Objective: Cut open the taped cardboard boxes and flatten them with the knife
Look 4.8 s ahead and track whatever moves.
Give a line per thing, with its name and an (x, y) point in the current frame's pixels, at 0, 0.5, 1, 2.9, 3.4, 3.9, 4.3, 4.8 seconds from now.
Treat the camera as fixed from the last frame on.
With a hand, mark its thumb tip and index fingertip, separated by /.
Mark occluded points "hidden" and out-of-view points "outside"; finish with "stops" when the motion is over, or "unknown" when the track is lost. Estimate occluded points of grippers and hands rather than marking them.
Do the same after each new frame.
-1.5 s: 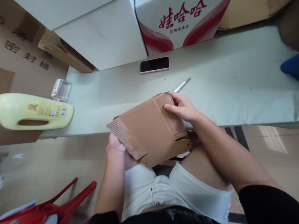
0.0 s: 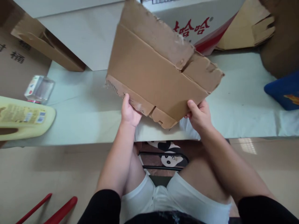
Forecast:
small brown cardboard box: (159, 68) (285, 63) (246, 16) stops
small brown cardboard box: (50, 46) (50, 46) (50, 46) (107, 104) (139, 104) (137, 106) (127, 80) (145, 95)
left hand: (127, 92)/(137, 90) (120, 90)/(132, 92) (120, 89)/(131, 93) (44, 117)/(37, 103) (96, 104)/(105, 97) (104, 97)/(109, 93) (101, 99)/(112, 99) (136, 106)/(139, 114)
right hand: (185, 101)/(187, 104) (244, 115)/(256, 117) (246, 62)/(257, 53) (130, 107)/(127, 115) (165, 112)/(175, 92) (169, 113)/(163, 103) (142, 123)/(150, 92) (164, 106)/(163, 99)

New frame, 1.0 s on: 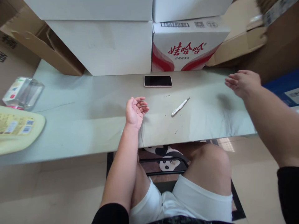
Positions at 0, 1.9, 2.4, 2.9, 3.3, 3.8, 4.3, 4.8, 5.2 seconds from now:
white utility knife: (180, 107) (180, 107) (180, 107) (180, 107) (180, 107) (180, 107) (180, 107) (183, 108) (201, 109)
small brown cardboard box: (49, 47) (119, 109) (157, 108) (152, 111) (139, 86) (157, 101) (148, 110) (148, 112) (151, 108)
left hand: (132, 95)/(143, 99) (58, 122)/(47, 107) (119, 108)/(124, 102) (119, 102)/(122, 98) (114, 104)/(122, 105) (146, 111)/(146, 119) (136, 106)/(129, 96) (145, 126)/(146, 113) (161, 126)/(161, 115)
right hand: (232, 78)/(239, 72) (150, 112)/(147, 119) (178, 116)/(188, 99) (183, 116)/(177, 108) (160, 126)/(166, 98) (180, 111)/(177, 104) (175, 108)/(172, 105) (176, 114)/(178, 113) (205, 114)/(203, 111)

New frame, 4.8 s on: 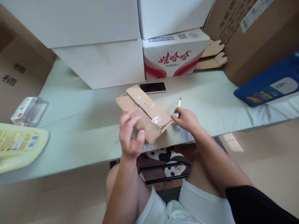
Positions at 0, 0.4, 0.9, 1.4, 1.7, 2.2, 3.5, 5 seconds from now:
white utility knife: (179, 109) (197, 108) (185, 127) (177, 130) (177, 126) (180, 128) (190, 126) (195, 107)
small brown cardboard box: (144, 114) (147, 111) (147, 109) (147, 106) (148, 106) (147, 108) (148, 109) (148, 104)
left hand: (142, 128)/(142, 116) (157, 127)/(157, 116) (163, 127)/(160, 120) (161, 126)/(159, 119) (162, 127)/(158, 119) (162, 126)/(155, 123) (162, 126)/(155, 124) (148, 124)/(148, 120)
right hand: (173, 115)/(175, 114) (197, 111)/(195, 108) (192, 132)/(184, 127) (176, 141)/(175, 140) (176, 135)/(173, 130) (177, 135)/(173, 130) (188, 129)/(183, 127) (189, 111)/(184, 111)

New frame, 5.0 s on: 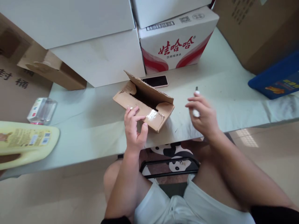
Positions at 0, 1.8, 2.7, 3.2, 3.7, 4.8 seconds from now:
white utility knife: (196, 103) (183, 106) stops
small brown cardboard box: (145, 103) (132, 105) (142, 115) (144, 123) (130, 112) (261, 53)
left hand: (145, 123)/(146, 119) (129, 122)/(123, 116) (124, 120)/(121, 117) unknown
right hand: (190, 108)/(185, 108) (160, 114)/(159, 108) (178, 104)/(172, 101) (185, 101)/(178, 100) (176, 101)/(178, 95) (253, 78)/(253, 82)

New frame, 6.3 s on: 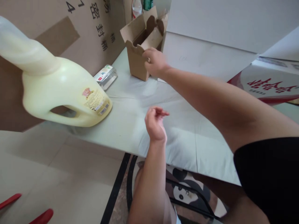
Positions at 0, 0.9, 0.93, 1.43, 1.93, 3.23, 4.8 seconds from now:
white utility knife: (271, 148) (271, 148) (271, 148) (271, 148) (271, 148) (271, 148) outside
small brown cardboard box: (144, 47) (258, 139) (258, 135) (251, 142) (289, 114) outside (264, 142)
left hand: (152, 109)/(159, 111) (195, 122)/(199, 118) (198, 121)/(200, 119) (195, 117)/(200, 114) unknown
right hand: (147, 63)/(142, 61) (265, 152)/(271, 142) (260, 151)/(271, 141) (269, 161)/(257, 147) (266, 168)/(254, 138) (278, 161)/(256, 144) outside

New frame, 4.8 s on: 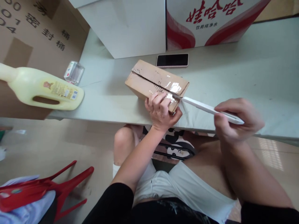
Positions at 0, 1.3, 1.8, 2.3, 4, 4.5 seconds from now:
white utility knife: (209, 109) (204, 84) (204, 87) stops
small brown cardboard box: (157, 86) (149, 94) (141, 92) (138, 90) (154, 104) (151, 106)
left hand: (178, 106)/(170, 100) (162, 123)/(153, 118) (133, 122)/(129, 110) (136, 115)/(133, 109) (133, 113)/(130, 111) (125, 98)/(132, 96)
right hand: (215, 113)/(214, 113) (195, 96)/(195, 92) (162, 112)/(161, 93) (156, 106)/(159, 82) (186, 97)/(181, 99) (193, 90)/(187, 94)

